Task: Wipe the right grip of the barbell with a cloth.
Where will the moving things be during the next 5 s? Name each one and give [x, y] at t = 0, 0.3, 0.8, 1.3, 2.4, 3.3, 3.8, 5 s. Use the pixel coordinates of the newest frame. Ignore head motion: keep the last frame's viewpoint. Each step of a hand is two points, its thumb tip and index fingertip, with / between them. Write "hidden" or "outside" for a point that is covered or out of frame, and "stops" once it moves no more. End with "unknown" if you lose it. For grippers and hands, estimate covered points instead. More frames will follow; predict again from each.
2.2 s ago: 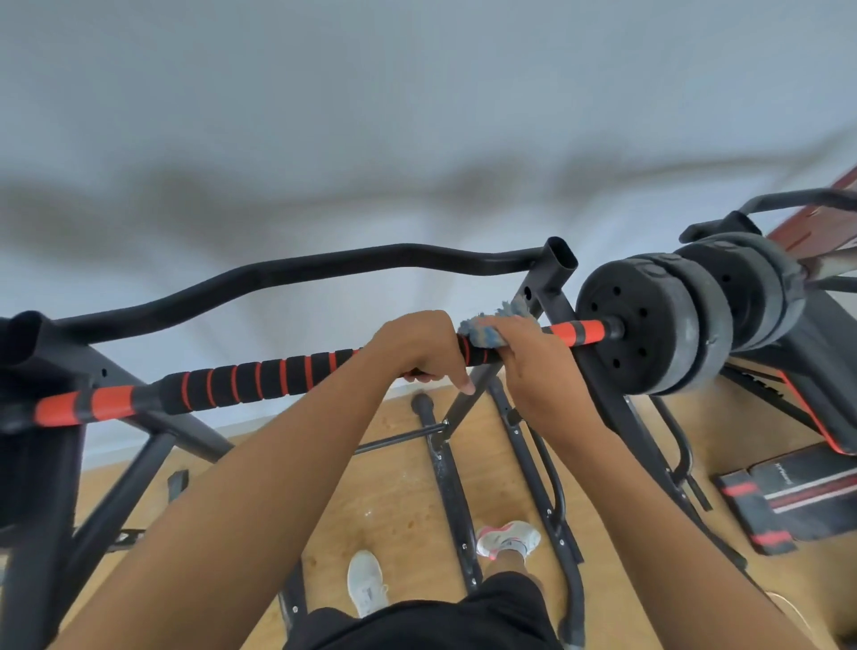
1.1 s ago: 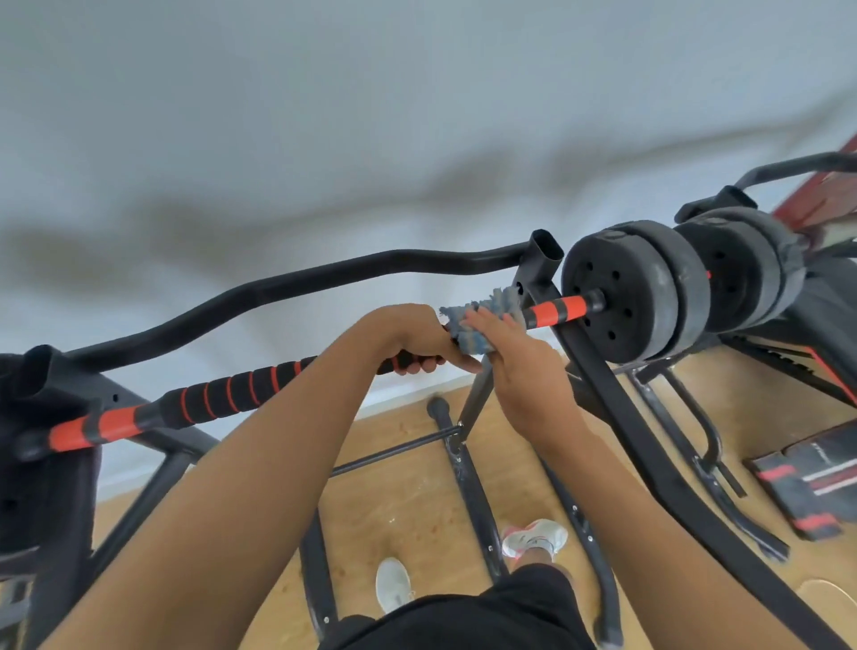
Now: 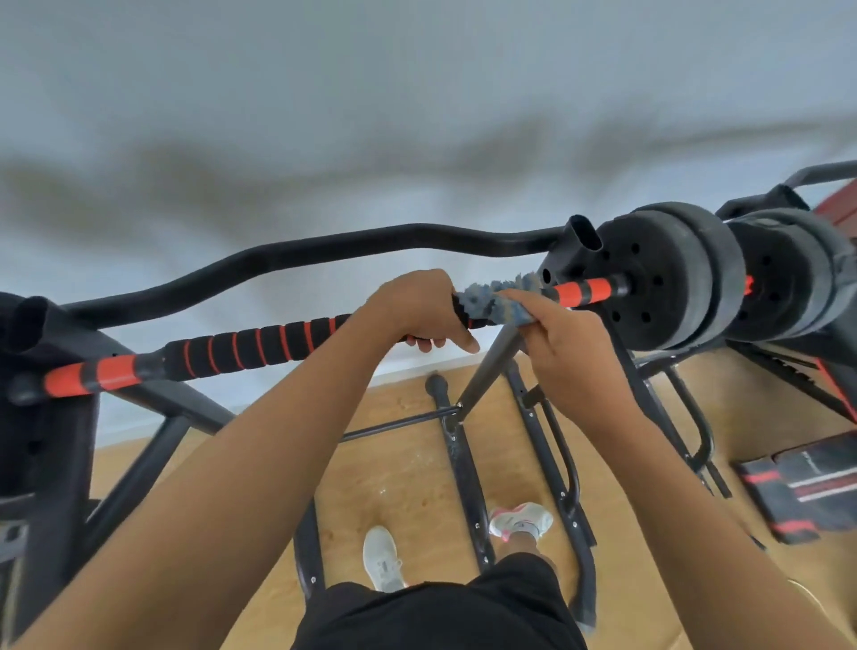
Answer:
blue striped cloth: [499, 302] [529, 221] [467, 297] [522, 350] [529, 378] [500, 382] [549, 373] [530, 295]
left hand: [478, 344]/[446, 329] [405, 323]/[402, 313] [372, 335]/[363, 334] [424, 353]/[394, 321] [534, 406]/[530, 372] [492, 382]/[491, 361] [492, 404]/[541, 365] [468, 320]/[455, 315]
right hand: [527, 314]/[504, 288] [573, 210]/[542, 198] [484, 300]/[469, 313] [560, 324]/[534, 318] [571, 362]/[532, 363] [502, 375]/[486, 374] [537, 343]/[531, 342] [521, 302]/[506, 272]

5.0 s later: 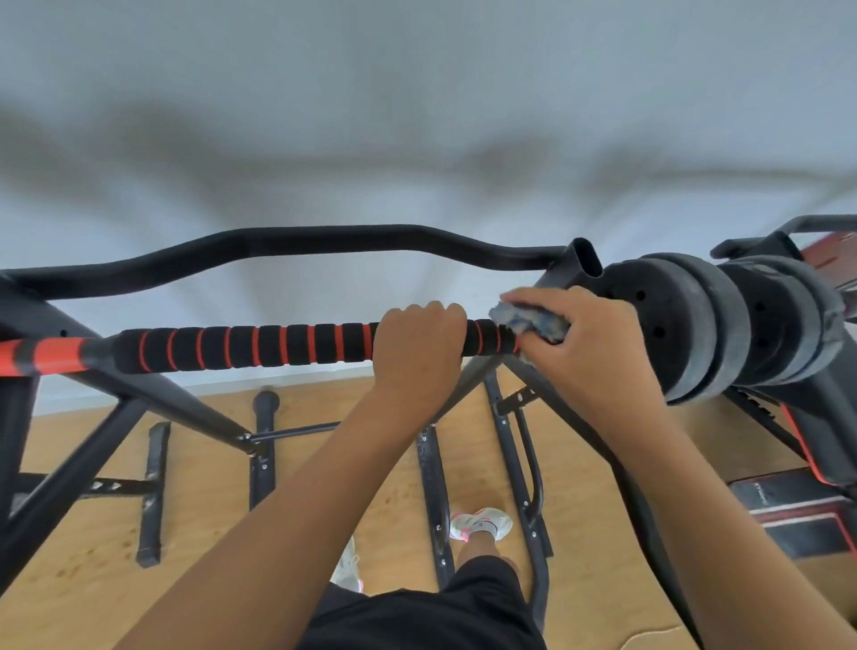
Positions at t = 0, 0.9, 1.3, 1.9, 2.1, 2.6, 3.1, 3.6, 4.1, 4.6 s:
blue striped cloth: [528, 319] [528, 359] [499, 321] [560, 341] [522, 304] [516, 346] [473, 311] [529, 305] [498, 317] [530, 293]
left hand: [458, 334]/[445, 327] [449, 335]/[443, 322] [443, 333]/[438, 322] [447, 336]/[443, 318] [450, 338]/[444, 316] [481, 360]/[447, 337] [454, 325]/[435, 321] [468, 335]/[443, 308] [473, 355]/[436, 339] [464, 330]/[443, 304]
right hand: [518, 325]/[506, 292] [528, 358]/[511, 326] [507, 332]/[490, 308] [556, 348]/[547, 303] [516, 307]/[502, 288] [514, 368]/[509, 317] [481, 327]/[469, 286] [528, 319]/[527, 263] [508, 338]/[494, 294] [532, 296]/[524, 258]

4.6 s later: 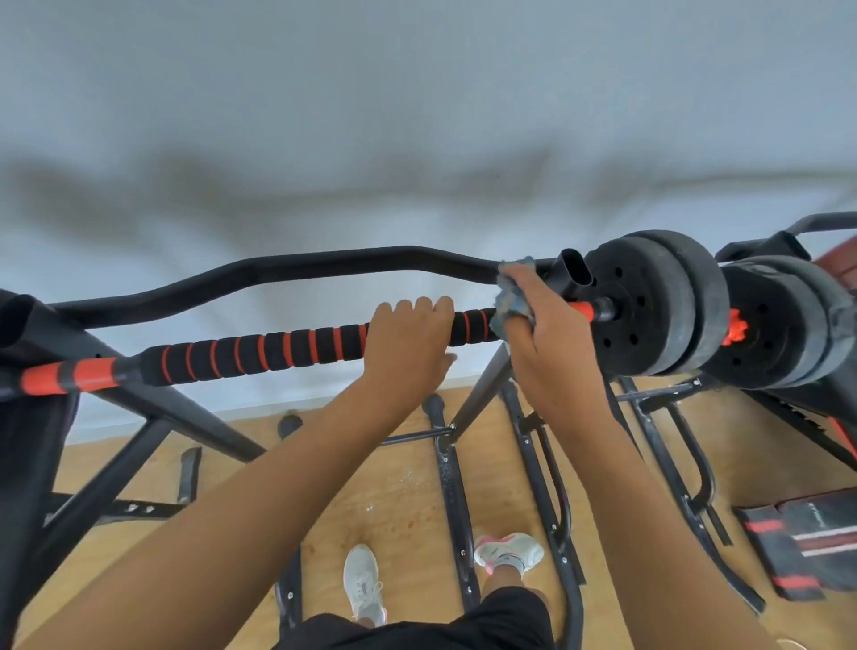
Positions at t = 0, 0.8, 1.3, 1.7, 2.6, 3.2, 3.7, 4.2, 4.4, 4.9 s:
blue striped cloth: [512, 302] [514, 370] [467, 331] [505, 350] [546, 374] [595, 333] [595, 346] [603, 351] [526, 367] [535, 384]
barbell with black and red foam grip: [335, 344] [335, 344] [334, 344] [331, 343] [341, 362] [350, 370] [354, 386] [363, 400] [361, 404] [370, 419]
left hand: [459, 342]/[436, 318] [477, 353]/[436, 327] [446, 365]/[417, 348] [452, 353]/[412, 348] [440, 345]/[392, 316] [477, 355]/[470, 330] [475, 390]/[474, 356] [497, 389]/[497, 358] [479, 414]/[488, 392] [487, 419]/[499, 407]
right hand: [513, 304]/[504, 269] [525, 390]/[517, 335] [491, 361]/[466, 301] [518, 371]/[510, 315] [556, 399]/[547, 343] [608, 357]/[586, 321] [596, 361]/[588, 343] [595, 368]/[597, 347] [539, 394]/[522, 361] [562, 398]/[540, 369]

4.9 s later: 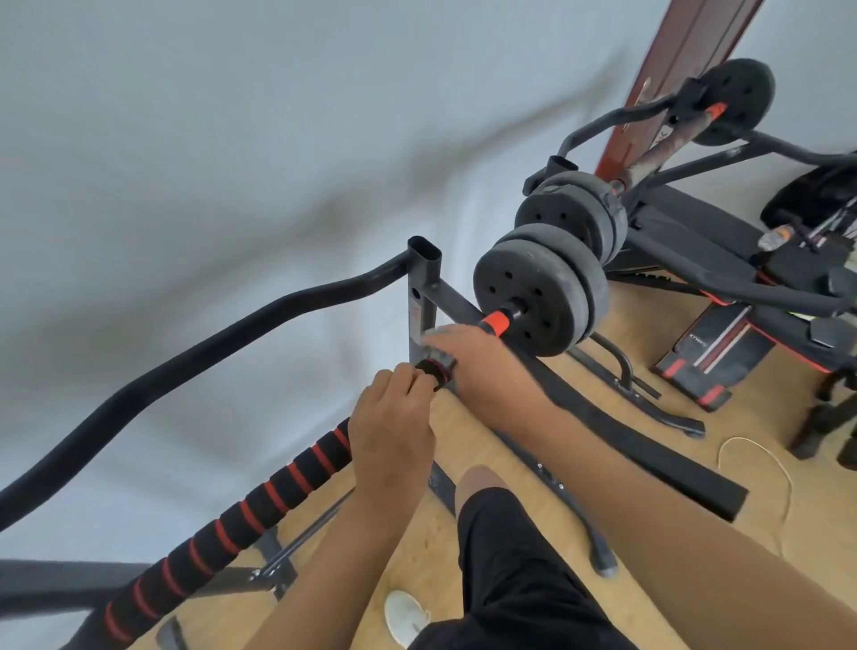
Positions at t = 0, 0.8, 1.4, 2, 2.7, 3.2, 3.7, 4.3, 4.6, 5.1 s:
blue striped cloth: [439, 354] [489, 329] [506, 340] [462, 383] [289, 515] [305, 548] [313, 498] [455, 452] [443, 428] outside
barbell with black and red foam grip: [319, 461] [326, 475] [337, 495] [331, 514] [326, 527] [320, 538] [320, 542] [338, 543] [330, 563] [342, 564]
left hand: [416, 402]/[419, 387] [431, 408]/[412, 383] [436, 441]/[432, 414] [401, 473]/[377, 443] outside outside outside outside outside outside
right hand: [463, 353]/[437, 341] [494, 331]/[487, 332] [513, 342]/[507, 347] [489, 399]/[459, 373] [321, 542]/[273, 529] [338, 516]/[278, 520] [284, 568]/[237, 551] [484, 415]/[440, 411] [401, 477]/[366, 472] outside

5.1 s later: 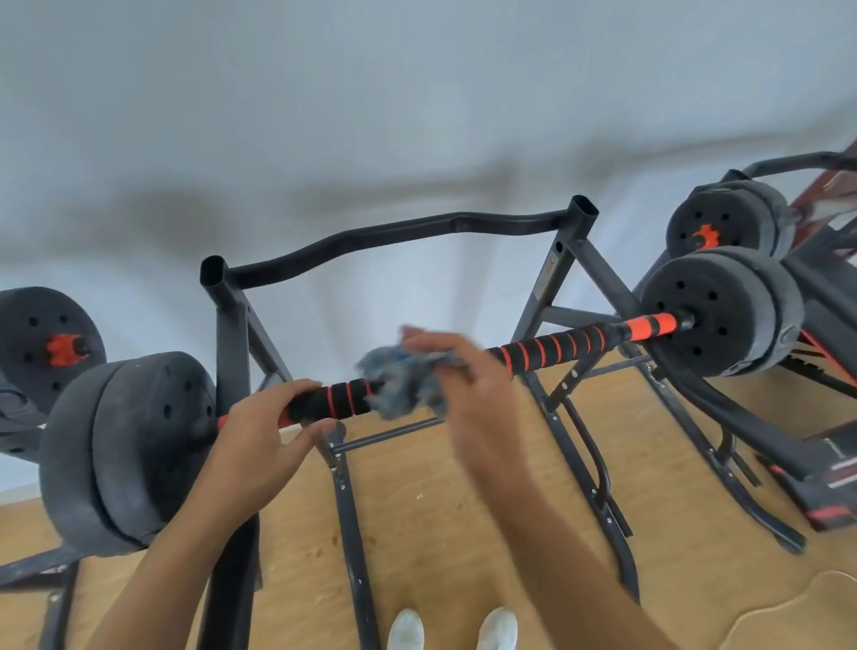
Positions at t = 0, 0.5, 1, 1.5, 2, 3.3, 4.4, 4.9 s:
blue striped cloth: [403, 379] [587, 332] [409, 359] [559, 334] [359, 393] [616, 320] [493, 505] outside
barbell with black and red foam grip: [469, 369] [459, 374] [463, 374] [457, 379] [466, 375] [475, 388] [631, 343] [631, 343]
left hand: [331, 422]/[326, 383] [328, 420]/[320, 384] [332, 428]/[327, 392] [331, 423]/[321, 389] [332, 422]/[329, 398] [338, 444]/[323, 415] [450, 506]/[445, 427] outside/[843, 646]
right hand: [441, 361]/[413, 351] [548, 341]/[534, 336] [435, 333]/[407, 327] [557, 340]/[545, 335] [379, 363]/[351, 364] [625, 307]/[605, 312] [509, 464]/[483, 475] outside

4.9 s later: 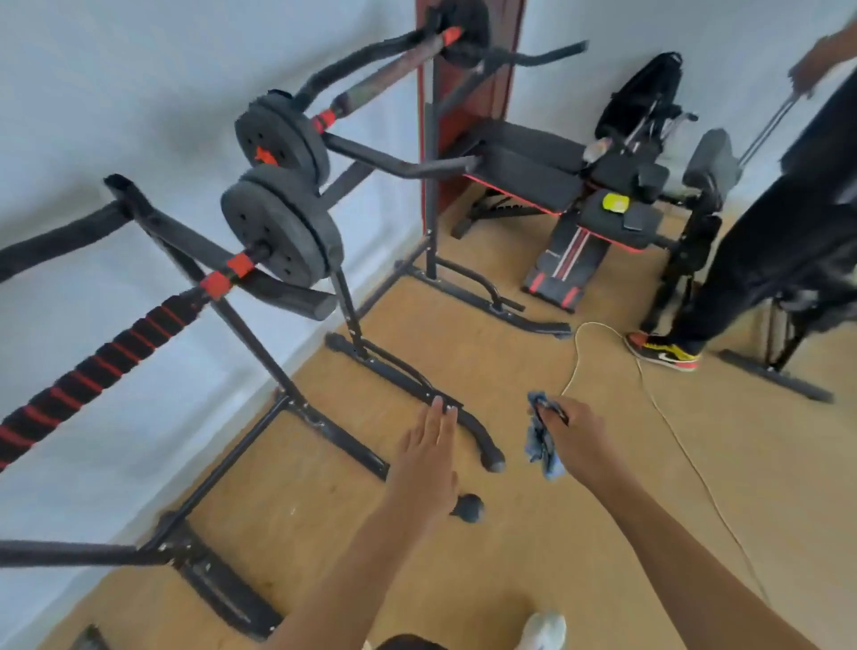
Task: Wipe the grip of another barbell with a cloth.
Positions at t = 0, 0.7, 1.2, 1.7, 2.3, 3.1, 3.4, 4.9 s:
blue striped cloth: [544, 433] [578, 266] [535, 156] [498, 93] [446, 58] [433, 50] [423, 65] [417, 36]
left hand: [453, 463]/[447, 402] [578, 278]/[566, 267] [516, 161]/[521, 160] [483, 102]/[485, 102] [458, 78]/[441, 70] [420, 49]/[421, 68] [412, 56]/[412, 75] [408, 29]/[411, 33]
right hand: [540, 401]/[537, 428] [575, 241]/[580, 265] [538, 130]/[532, 138] [489, 67]/[487, 80] [434, 36]/[430, 52] [413, 22]/[408, 31] [416, 44]/[403, 62] [410, 28]/[403, 30]

